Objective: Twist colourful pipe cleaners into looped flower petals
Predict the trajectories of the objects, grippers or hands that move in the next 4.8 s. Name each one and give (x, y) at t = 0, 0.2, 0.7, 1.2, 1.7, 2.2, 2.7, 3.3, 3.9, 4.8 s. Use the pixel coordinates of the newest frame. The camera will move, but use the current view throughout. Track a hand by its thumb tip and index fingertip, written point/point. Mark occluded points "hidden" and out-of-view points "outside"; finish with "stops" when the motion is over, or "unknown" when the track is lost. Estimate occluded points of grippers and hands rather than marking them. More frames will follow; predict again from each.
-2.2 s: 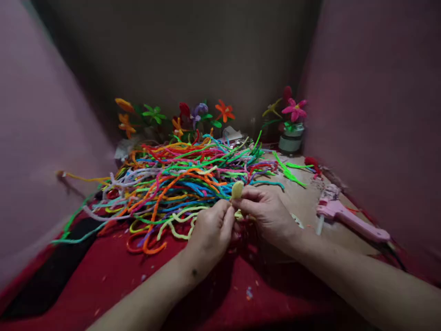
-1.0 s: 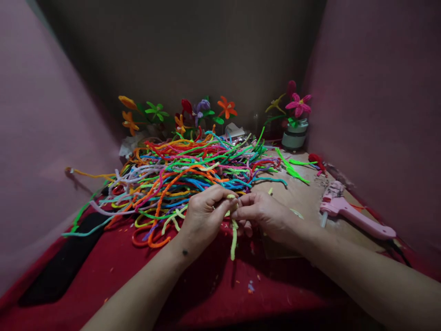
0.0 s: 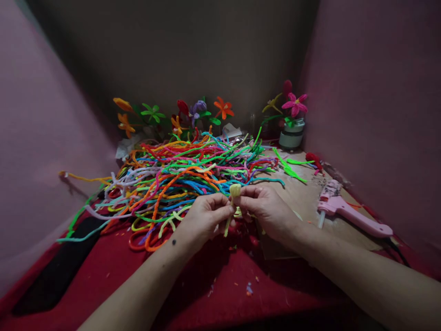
pale yellow pipe cleaner petal: (234, 199) (233, 197) (236, 202) (238, 203) (235, 202) (233, 202) (239, 193) (255, 160) (285, 166) (283, 169)
left hand: (239, 209)/(232, 215) (237, 209)/(230, 219) (241, 206)/(232, 221) (244, 204)/(236, 218) (242, 203)/(233, 220) (239, 206)/(230, 220) (237, 204)/(232, 215) (257, 174)/(249, 183) (279, 161)/(277, 165) (228, 214)/(226, 219)
right hand: (235, 201)/(237, 206) (236, 195)/(236, 195) (238, 190)/(239, 200) (240, 188)/(245, 196) (239, 191)/(247, 202) (235, 196)/(234, 205) (244, 181)/(240, 185) (247, 215)/(248, 228) (239, 222)/(242, 223) (253, 177)/(256, 195)

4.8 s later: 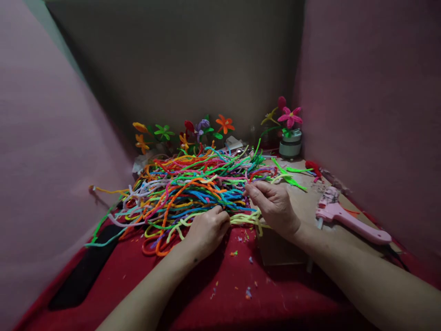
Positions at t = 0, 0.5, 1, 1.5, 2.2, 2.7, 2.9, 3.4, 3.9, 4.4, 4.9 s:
long pale yellow pipe cleaner: hidden (212, 221) (137, 160) (153, 160) (243, 173) (244, 181) (246, 183) (238, 202) (225, 196) (225, 196) (221, 194)
left hand: (229, 221)/(228, 227) (210, 223)/(210, 229) (143, 168)/(142, 169) (143, 149)/(141, 151) (228, 192)/(235, 187) (209, 182)/(210, 185) (206, 180)/(207, 185) (195, 170)/(193, 178) (219, 179)/(219, 171) (211, 175)/(217, 179) (208, 174)/(213, 181)
right hand: (248, 187)/(251, 203) (243, 215)/(237, 222) (244, 221)/(238, 227) (244, 224)/(239, 230) (239, 176)/(231, 179) (260, 164)/(256, 174) (263, 162)/(259, 171) (244, 181)/(236, 186) (229, 201)/(237, 220) (229, 206)/(239, 220) (228, 211)/(234, 222)

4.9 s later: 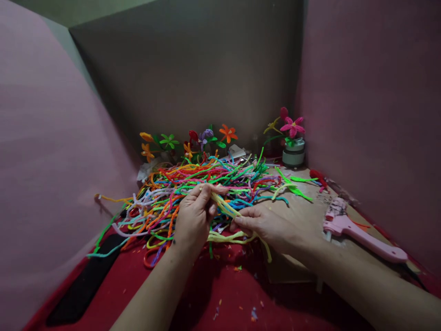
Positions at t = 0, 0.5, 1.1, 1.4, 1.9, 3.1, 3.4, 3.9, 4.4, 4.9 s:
long pale yellow pipe cleaner: (225, 205) (222, 208) (219, 205) (221, 206) (222, 193) (217, 193) (217, 193) (219, 197) (220, 197) (230, 205)
left hand: (213, 186)/(218, 193) (202, 183)/(205, 189) (200, 183)/(206, 183) (196, 181)/(203, 182) (230, 198)/(233, 196) (234, 202)/(233, 209) (235, 203)/(235, 208) (242, 206)/(235, 223) (230, 198)/(224, 209) (238, 205)/(233, 215)
right hand: (233, 223)/(239, 235) (236, 222)/(233, 230) (231, 223)/(231, 233) (232, 223)/(233, 233) (238, 215)/(238, 223) (239, 211)/(239, 221) (237, 218)/(235, 222) (237, 219)/(242, 225) (238, 222)/(239, 230) (239, 220)/(241, 226)

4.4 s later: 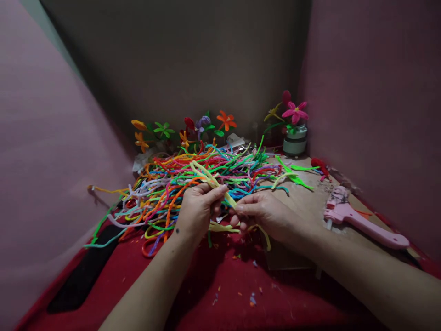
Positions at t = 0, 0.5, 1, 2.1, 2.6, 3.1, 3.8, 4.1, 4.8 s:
long pale yellow pipe cleaner: (218, 187) (228, 194) (231, 194) (229, 216) (238, 203) (235, 197) (235, 198) (236, 207) (240, 213)
left hand: (228, 187)/(221, 198) (236, 194)/(231, 205) (236, 195)/(225, 210) (236, 214)/(226, 218) (236, 207)/(234, 212) (236, 199)/(232, 207) (230, 199)/(231, 204) (234, 206)/(233, 213) (241, 203)/(238, 203)
right hand: (236, 212)/(237, 220) (238, 209)/(240, 216) (239, 204)/(240, 210) (242, 218)/(243, 226) (239, 208)/(242, 218) (237, 205)/(238, 213) (243, 195)/(242, 208) (238, 211)/(240, 220) (236, 214)/(238, 222)

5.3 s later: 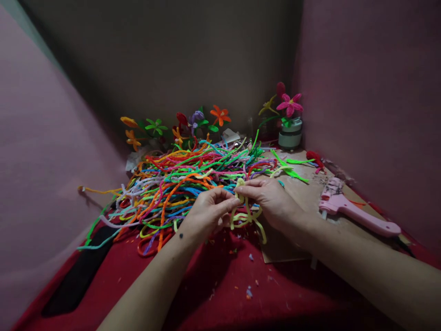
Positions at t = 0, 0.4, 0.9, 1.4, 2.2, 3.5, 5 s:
left hand: (243, 199)/(236, 204) (246, 205)/(242, 212) (243, 198)/(240, 211) (240, 198)/(239, 203) (241, 205)/(246, 197) (242, 215)/(246, 215) (244, 206)/(241, 202)
right hand: (236, 192)/(239, 196) (238, 190)/(246, 195) (238, 189)/(243, 193) (240, 184)/(245, 188) (239, 185)/(244, 189) (234, 201)/(239, 205) (235, 191)/(239, 194)

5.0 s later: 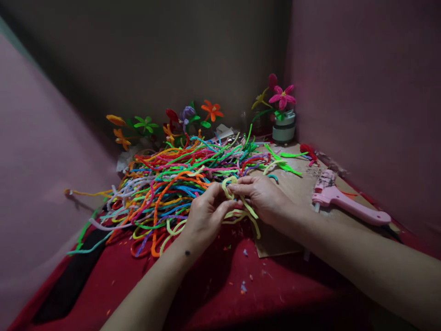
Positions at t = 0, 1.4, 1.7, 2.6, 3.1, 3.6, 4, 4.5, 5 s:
long pale yellow pipe cleaner: (232, 189) (233, 190) (232, 190) (225, 180) (225, 186) (226, 187) (229, 186) (230, 187) (230, 192)
left hand: (237, 203)/(234, 199) (231, 195)/(233, 200) (230, 196)/(231, 201) (222, 194)/(223, 194) (224, 198)/(223, 200) (223, 198)/(223, 201) (225, 200)/(226, 203) (227, 192)/(226, 190) (230, 195)/(227, 202)
right hand: (227, 188)/(231, 191) (228, 185)/(233, 190) (228, 185)/(233, 192) (230, 190)/(231, 193) (232, 197)/(235, 203) (234, 197)/(236, 203) (232, 196)/(236, 196) (227, 188)/(230, 193) (225, 194)/(228, 196)

